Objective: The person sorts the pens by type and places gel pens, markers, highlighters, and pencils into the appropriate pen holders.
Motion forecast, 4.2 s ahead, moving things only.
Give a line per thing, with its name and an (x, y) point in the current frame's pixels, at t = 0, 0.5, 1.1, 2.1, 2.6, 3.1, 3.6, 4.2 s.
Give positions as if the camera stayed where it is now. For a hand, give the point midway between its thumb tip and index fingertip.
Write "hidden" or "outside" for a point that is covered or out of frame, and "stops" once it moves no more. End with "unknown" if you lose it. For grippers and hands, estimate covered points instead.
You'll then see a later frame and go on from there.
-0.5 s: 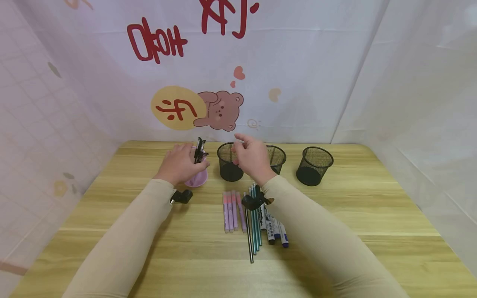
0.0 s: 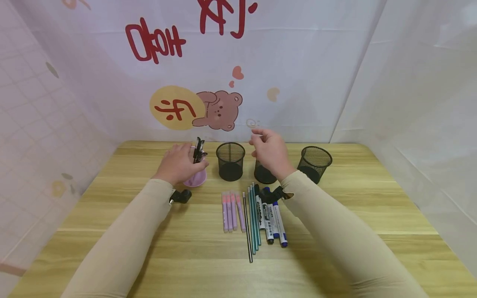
left hand: (200, 155) (200, 154) (200, 155) (201, 149) (223, 143) (240, 150) stops
right hand: (252, 133) (261, 137) (271, 158) (281, 189) (278, 201) (277, 205) stops

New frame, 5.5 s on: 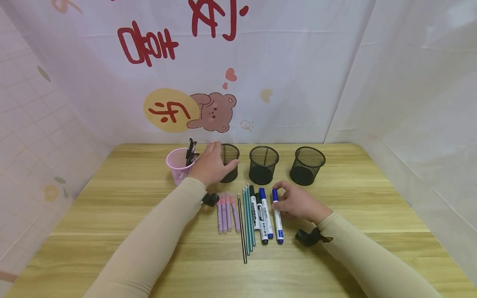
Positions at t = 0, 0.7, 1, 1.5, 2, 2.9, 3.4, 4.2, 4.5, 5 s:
blue-capped white marker: (278, 217) (275, 212) (275, 211) (274, 204) (271, 184) (265, 156) (265, 151) (255, 147) (249, 149) (242, 152)
right hand: (273, 200) (273, 196) (273, 194) (274, 187) (279, 168) (282, 145) (282, 142) (269, 140) (262, 141) (253, 144)

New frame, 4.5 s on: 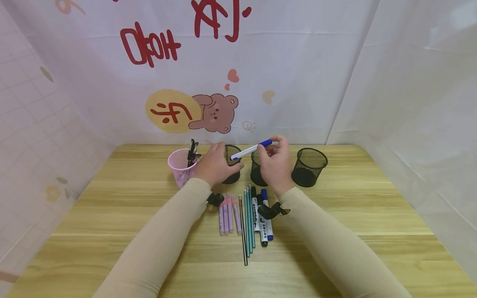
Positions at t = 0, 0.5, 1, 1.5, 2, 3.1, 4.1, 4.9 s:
blue-capped white marker: (251, 150) (243, 154) (238, 157) stops
right hand: (264, 142) (255, 145) (247, 149) (241, 154) (240, 155) (248, 156) (266, 194) (263, 199)

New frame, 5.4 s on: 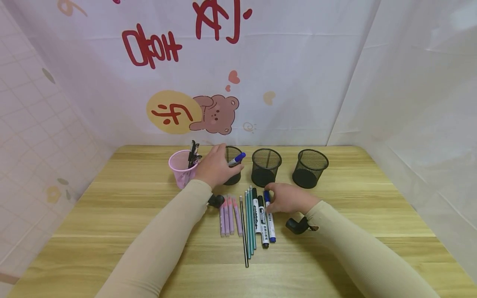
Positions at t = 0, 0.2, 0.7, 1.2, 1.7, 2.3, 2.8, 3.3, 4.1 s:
blue-capped white marker: (270, 216) (271, 217) (276, 218) (278, 219) (277, 217) (276, 213) (275, 209) (273, 207) (268, 186)
right hand: (266, 202) (267, 203) (272, 203) (272, 202) (271, 198) (270, 194) (271, 189) (270, 187) (272, 167)

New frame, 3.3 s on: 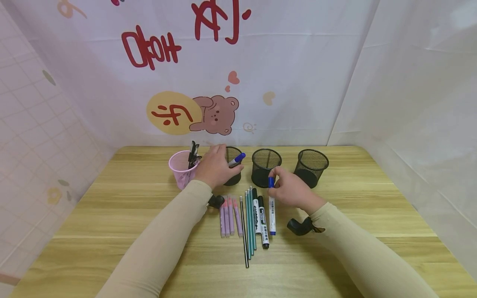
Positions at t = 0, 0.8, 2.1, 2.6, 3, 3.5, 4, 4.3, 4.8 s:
blue-capped white marker: (272, 207) (267, 187) (262, 159) (259, 154) (258, 152) (254, 153) (248, 155) (245, 156) (241, 157)
right hand: (270, 187) (272, 168) (278, 148) (276, 146) (275, 144) (270, 146) (263, 148) (259, 150) (253, 151)

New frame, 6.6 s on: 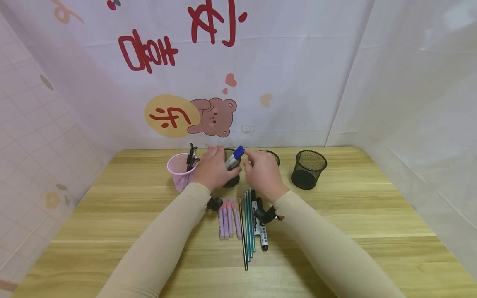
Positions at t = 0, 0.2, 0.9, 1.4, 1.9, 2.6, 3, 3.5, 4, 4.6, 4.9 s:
right hand: (245, 157) (248, 160) (257, 187) (259, 199) (257, 205) (256, 207) (258, 208) (260, 208) (263, 211) stops

